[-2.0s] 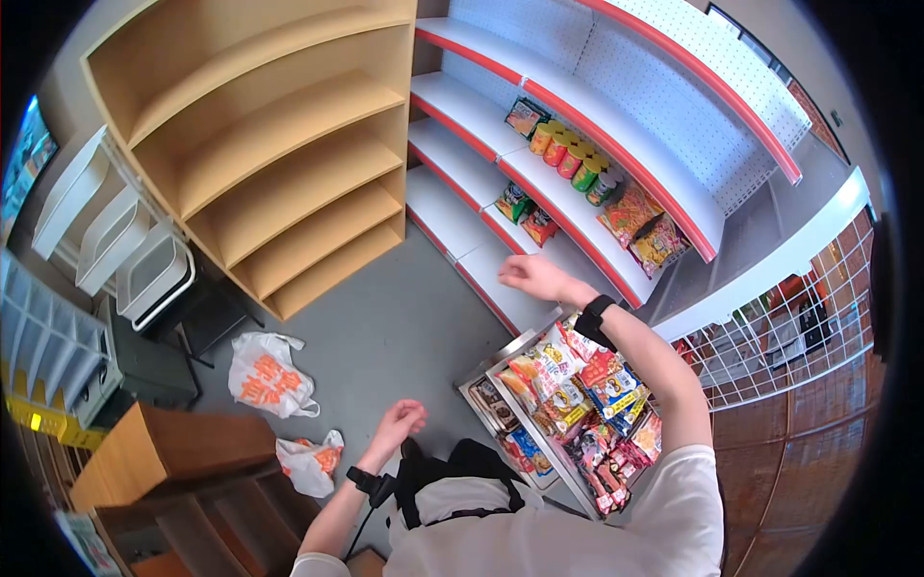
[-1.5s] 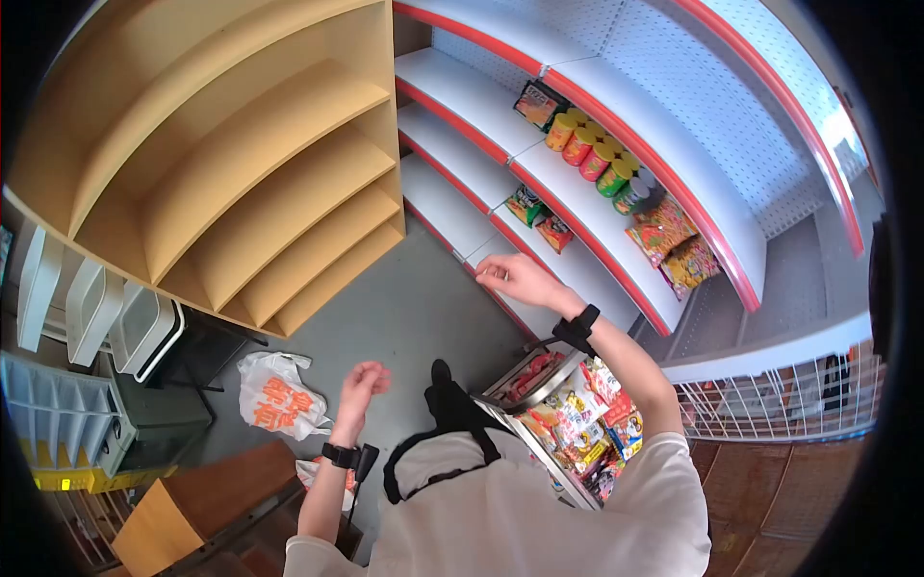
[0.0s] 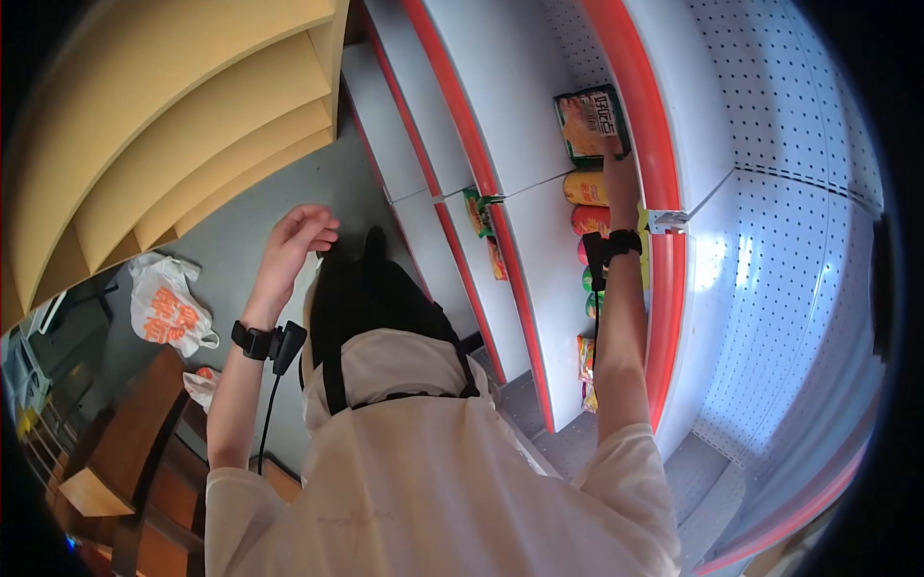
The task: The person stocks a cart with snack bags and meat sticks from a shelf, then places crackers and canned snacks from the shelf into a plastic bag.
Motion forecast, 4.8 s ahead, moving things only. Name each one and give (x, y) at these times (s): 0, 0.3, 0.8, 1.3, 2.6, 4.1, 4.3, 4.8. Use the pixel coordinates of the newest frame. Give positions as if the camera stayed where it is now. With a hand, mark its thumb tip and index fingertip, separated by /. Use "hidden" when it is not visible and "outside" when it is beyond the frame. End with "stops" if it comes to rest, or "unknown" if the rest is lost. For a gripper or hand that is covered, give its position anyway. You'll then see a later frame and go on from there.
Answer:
green cracker packs: (589, 124) (588, 124) (541, 125) (394, 175) hidden hidden hidden hidden
green cracker packs: hidden hidden (588, 117) (588, 117) (592, 121) (381, 270) (383, 303) (327, 430)
right hand: (606, 143)/(623, 139) (593, 142)/(617, 142) (570, 127)/(588, 133) (449, 173)/(459, 174) (602, 120)/(620, 128) (412, 272)/(429, 249) (410, 305)/(427, 280) (346, 427)/(357, 377)

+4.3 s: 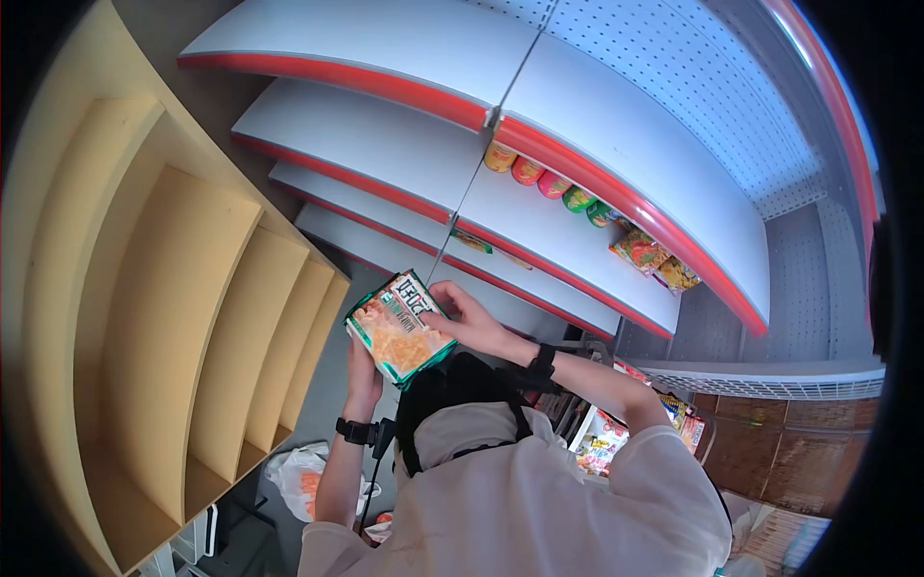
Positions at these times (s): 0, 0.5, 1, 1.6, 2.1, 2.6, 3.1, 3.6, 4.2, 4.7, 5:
green cracker packs: hidden hidden hidden hidden (542, 533) (605, 526) (607, 530) (610, 530) (618, 527) (646, 517) (659, 503)
green cracker packs: (401, 326) (435, 439) (474, 516) (487, 565) (618, 541) (679, 486) (666, 471) (659, 465) (659, 466) (683, 487) (683, 487)
left hand: (353, 327)/(371, 313) (373, 433)/(390, 409) (416, 501)/(435, 477) (443, 549)/(453, 531) (549, 544)/(541, 530) (613, 533)/(607, 522) (614, 538)/(607, 528) (616, 538)/(609, 528) (625, 534)/(617, 524) (652, 521)/(646, 511) (647, 524)/(645, 515)
right hand: (427, 318)/(428, 297) (452, 431)/(442, 396) (487, 509)/(482, 474) (501, 562)/(500, 537) (618, 534)/(614, 516) (681, 485)/(675, 478) (668, 470)/(662, 467) (660, 465)/(659, 460) (662, 469)/(664, 460) (671, 510)/(662, 503) (673, 508)/(666, 496)

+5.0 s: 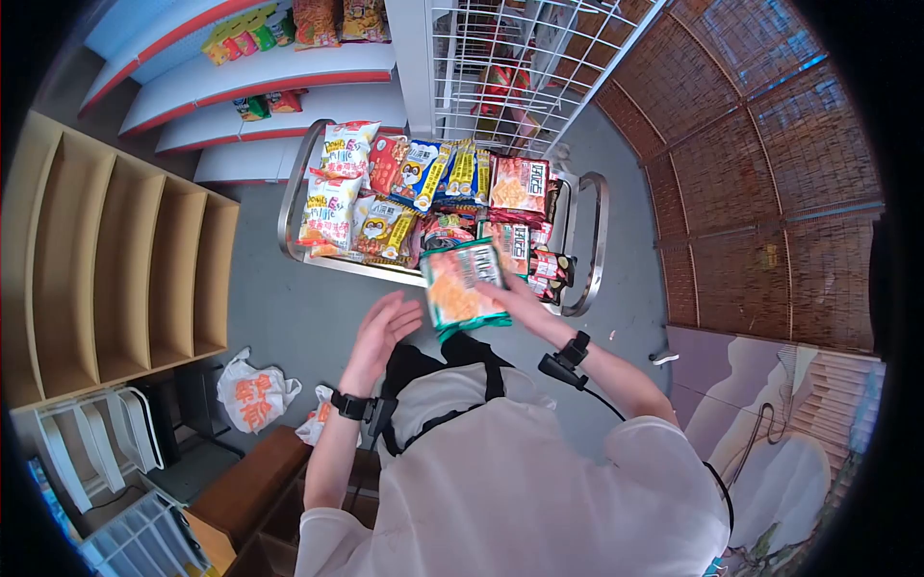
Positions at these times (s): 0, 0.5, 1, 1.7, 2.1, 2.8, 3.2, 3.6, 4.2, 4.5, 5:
green cracker packs: (465, 286) (506, 253) (498, 248) (486, 258) (486, 258) hidden hidden hidden hidden hidden hidden
large white plastic bag with orange characters: (254, 394) (254, 394) (254, 394) (254, 394) (254, 394) (254, 394) (254, 394) (258, 397) (216, 386) (186, 384) (171, 316)
left hand: (394, 303)/(404, 294) (329, 358)/(340, 350) (332, 391)/(341, 383) (315, 424)/(322, 424) (286, 435)/(294, 434) (229, 412)/(237, 411) (255, 405)/(259, 405) (270, 401)/(275, 400) (206, 404)/(205, 402) (171, 386)/(163, 374) (149, 348)/(149, 339)
right hand: (480, 285)/(479, 272) (513, 252)/(522, 250) (508, 253)/(527, 244) (406, 323)/(408, 322) (296, 341)/(301, 339) (257, 308)/(261, 301) (261, 331)/(266, 327) (277, 352)/(280, 348) (239, 343)/(232, 334) (194, 355)/(183, 350) (138, 310)/(150, 303)

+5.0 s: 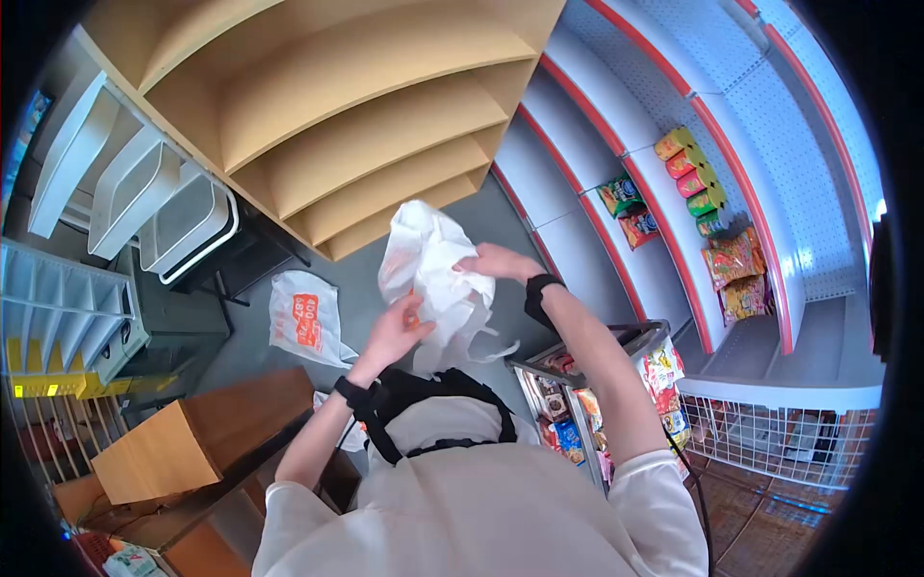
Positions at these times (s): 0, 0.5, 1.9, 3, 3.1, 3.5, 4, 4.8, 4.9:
large white plastic bag with orange characters: (436, 281) (488, 264) (478, 284) (479, 315) (469, 316) (467, 307) (512, 315) (491, 292) (476, 287)
left hand: (435, 329)/(420, 297) (456, 301)/(451, 282) (472, 285)/(456, 259) (425, 302)/(431, 253) (412, 303)/(412, 252) (406, 299)/(406, 277) (493, 325)/(491, 323) (467, 311)/(470, 299) (457, 306)/(461, 294)
right hand: (457, 266)/(462, 268) (468, 283)/(478, 280) (514, 261)/(506, 261) (565, 305)/(571, 302) (563, 307)/(568, 301) (552, 294)/(548, 308) (509, 320)/(497, 326) (526, 310)/(520, 309) (531, 291)/(526, 289)

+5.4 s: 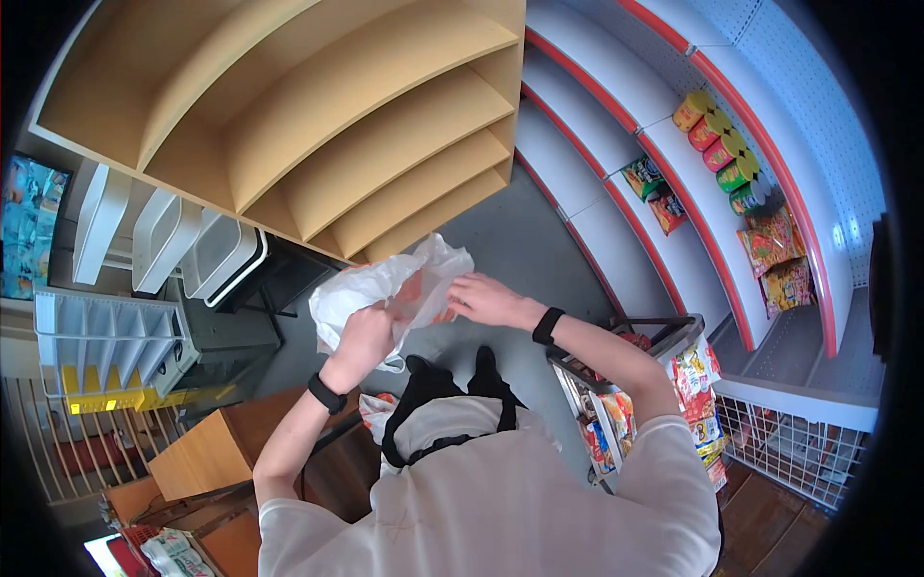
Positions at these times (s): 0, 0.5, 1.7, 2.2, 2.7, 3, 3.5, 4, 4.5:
large white plastic bag with orange characters: (387, 296) (412, 288) (534, 157) (539, 149) (557, 155) (570, 147) (583, 135) (587, 147) (569, 145)
yellow chip can: (690, 113) (690, 113) (690, 113) (683, 114) (684, 99) (633, 104) (565, 177) (553, 187) (567, 151)
left hand: (392, 327)/(397, 321) (419, 300)/(419, 283) (503, 163)/(503, 140) (517, 158)/(506, 135) (532, 159)/(508, 134) (554, 154)/(527, 127) (584, 154)/(574, 137) (570, 163)/(554, 144) (556, 161)/(537, 142)
right hand: (455, 303)/(456, 296) (470, 304)/(465, 294) (667, 131)/(680, 118) (689, 111)/(695, 114) (683, 97)/(687, 102) (639, 112)/(639, 91) (562, 178)/(554, 157) (557, 195)/(555, 182) (635, 104)/(636, 103)

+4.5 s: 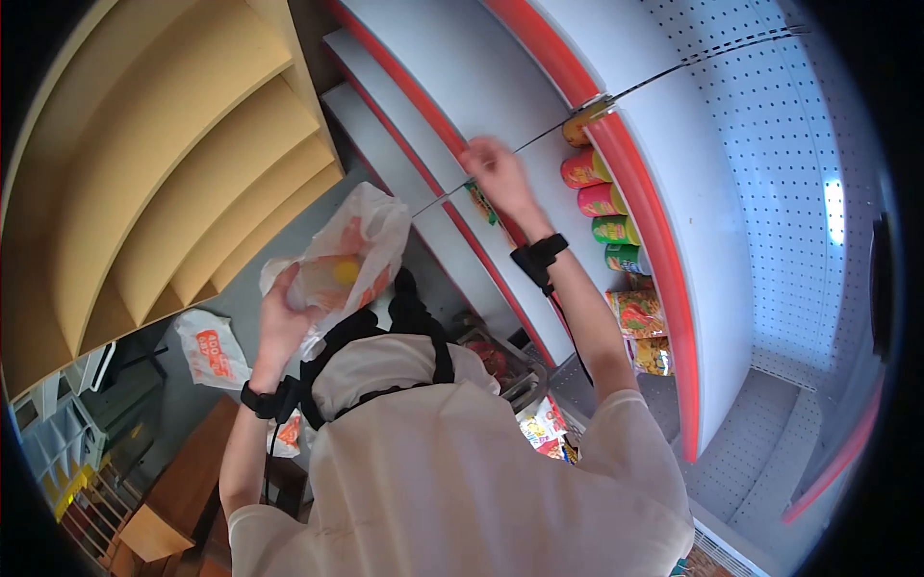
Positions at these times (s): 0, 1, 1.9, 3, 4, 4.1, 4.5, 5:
large white plastic bag with orange characters: (344, 263) (326, 284) (358, 251) (343, 258) (320, 270) (320, 265) (341, 267) (383, 265)
yellow chip can: (341, 273) (320, 294) hidden hidden hidden hidden hidden hidden
yellow chip can: (580, 128) (577, 129) (375, 257) (350, 265) (313, 281) (313, 276) (338, 263) hidden
red chip can with yellow lid: (583, 170) (583, 170) (583, 170) (576, 172) (574, 166) (545, 162) (353, 266) (333, 274)
left hand: (319, 310)/(300, 265) (305, 321)/(278, 278) (352, 300)/(342, 244) (299, 307)/(287, 261) (285, 308)/(268, 267) (287, 306)/(269, 266) (312, 311)/(297, 261) (329, 316)/(319, 258)
right hand: (467, 160)/(472, 151) (567, 115)/(577, 110) (372, 271)/(381, 234) (560, 173)/(573, 168) (571, 168)/(590, 154) (540, 174)/(563, 151) (355, 278)/(357, 236) (333, 287)/(327, 261)

